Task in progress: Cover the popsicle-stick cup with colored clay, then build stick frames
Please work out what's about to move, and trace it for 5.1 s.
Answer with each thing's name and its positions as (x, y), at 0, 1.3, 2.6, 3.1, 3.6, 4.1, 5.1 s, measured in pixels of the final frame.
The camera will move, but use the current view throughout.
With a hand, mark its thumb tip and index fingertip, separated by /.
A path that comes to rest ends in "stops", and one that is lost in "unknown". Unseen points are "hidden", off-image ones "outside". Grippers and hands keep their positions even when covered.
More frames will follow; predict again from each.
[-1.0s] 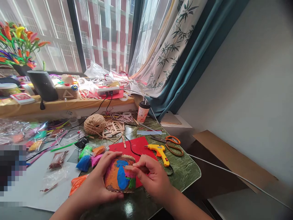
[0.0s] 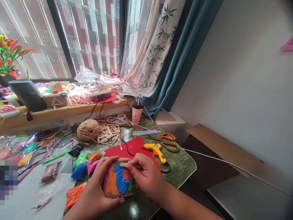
wooden popsicle stick: (125, 164) (121, 169) (122, 166) (120, 165) (127, 159) (122, 165) (120, 168)
left hand: (123, 197)/(115, 158) (121, 194)/(118, 160) (123, 198)/(118, 161) (120, 195)/(119, 161) (122, 192)/(111, 155) (120, 191)/(113, 159) (119, 189)/(116, 160)
right hand: (127, 164)/(129, 170) (123, 169)/(128, 174) (118, 167)/(129, 170) (127, 170)/(125, 171) (126, 158)/(131, 163) (120, 162)/(131, 164) (118, 166)/(130, 169)

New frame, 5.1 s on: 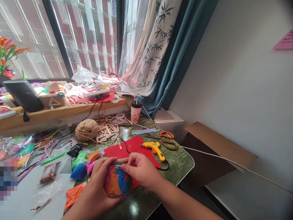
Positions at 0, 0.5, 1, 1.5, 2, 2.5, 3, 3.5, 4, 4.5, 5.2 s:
clay-covered popsicle-stick cup: (118, 179) (118, 180) (118, 180) (115, 176) (115, 172) (115, 171) (110, 166) (106, 163) (108, 162) (109, 164) (109, 164)
wooden popsicle stick: (119, 167) (119, 166) (119, 165) (115, 165) (128, 156) (117, 164) (119, 162) (116, 166) (120, 166) (114, 168) (114, 167)
left hand: (119, 187)/(115, 159) (117, 189)/(117, 161) (120, 186)/(116, 160) (118, 183)/(113, 157) (117, 181)/(114, 155) (119, 179)/(106, 149) (115, 173)/(105, 148) (110, 167)/(97, 149) (110, 168)/(98, 148) (110, 171)/(100, 151) (110, 171)/(101, 151)
right hand: (118, 165)/(129, 167) (120, 167)/(131, 166) (117, 166)/(129, 163) (120, 167)/(124, 171) (129, 153)/(135, 159) (120, 163)/(126, 165) (121, 158)/(127, 165) (118, 166)/(119, 174) (121, 168)/(121, 174) (118, 169)/(119, 179) (117, 170)/(120, 182)

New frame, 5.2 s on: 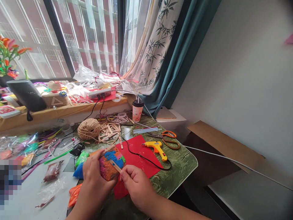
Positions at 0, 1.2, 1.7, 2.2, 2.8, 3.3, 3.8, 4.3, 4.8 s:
wooden popsicle stick: (116, 167) (115, 164) (118, 160) (116, 162) (115, 161) (116, 158) (113, 164) (114, 162) (114, 162)
right hand: (119, 169)/(122, 182) (117, 164)/(121, 177) (123, 162)/(124, 177) (119, 163)/(124, 179) (117, 162)/(123, 177) (119, 159)/(124, 173) (119, 165)/(121, 178) (121, 162)/(121, 176) (121, 160)/(121, 175)

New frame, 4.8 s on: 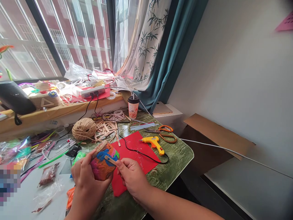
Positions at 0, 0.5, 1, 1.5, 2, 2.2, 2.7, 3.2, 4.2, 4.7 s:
wooden popsicle stick: (111, 161) (114, 156) (111, 160) (112, 159) (113, 158) (113, 157) (114, 156) (115, 156) stops
right hand: (117, 159)/(118, 173) (119, 159)/(124, 174) (116, 159)/(121, 174) (118, 158)/(122, 173) (117, 156)/(123, 171) (118, 156)/(124, 171) (118, 155)/(123, 171) (118, 154)/(124, 169) stops

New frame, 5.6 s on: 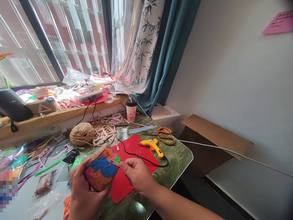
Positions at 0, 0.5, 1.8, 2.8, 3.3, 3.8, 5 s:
clay-covered popsicle-stick cup: (102, 169) (102, 168) (112, 176) (112, 174) (111, 175) (111, 174) (101, 166)
wooden popsicle stick: (114, 163) (115, 159) (119, 173) (121, 171) (120, 174) (120, 176) (123, 158)
left hand: (108, 175)/(87, 158) (109, 174)/(89, 158) (117, 186)/(105, 158) (116, 186)/(102, 157) (116, 187)/(102, 158) (115, 185)/(102, 157) (110, 173)/(89, 155)
right hand: (120, 161)/(126, 174) (121, 159)/(124, 174) (121, 169)/(138, 171) (123, 165)/(137, 173) (123, 168)/(137, 174) (123, 170)/(138, 175) (130, 156)/(135, 170)

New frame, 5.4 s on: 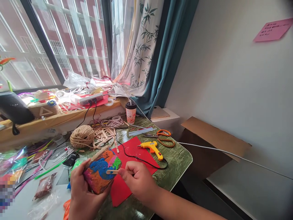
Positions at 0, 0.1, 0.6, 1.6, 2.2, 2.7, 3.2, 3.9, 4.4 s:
clay-covered popsicle-stick cup: (102, 170) (101, 171) (104, 171) (99, 174) (110, 168) (111, 171) (110, 167) (104, 163) (104, 163)
wooden popsicle stick: (113, 172) (112, 173) (126, 158) (125, 156) (131, 150) (130, 151) (129, 152) (111, 167) (114, 165)
right hand: (117, 169)/(131, 179) (117, 169)/(130, 179) (130, 159)/(129, 171) (113, 180)/(115, 164) (118, 183)/(123, 159) unknown

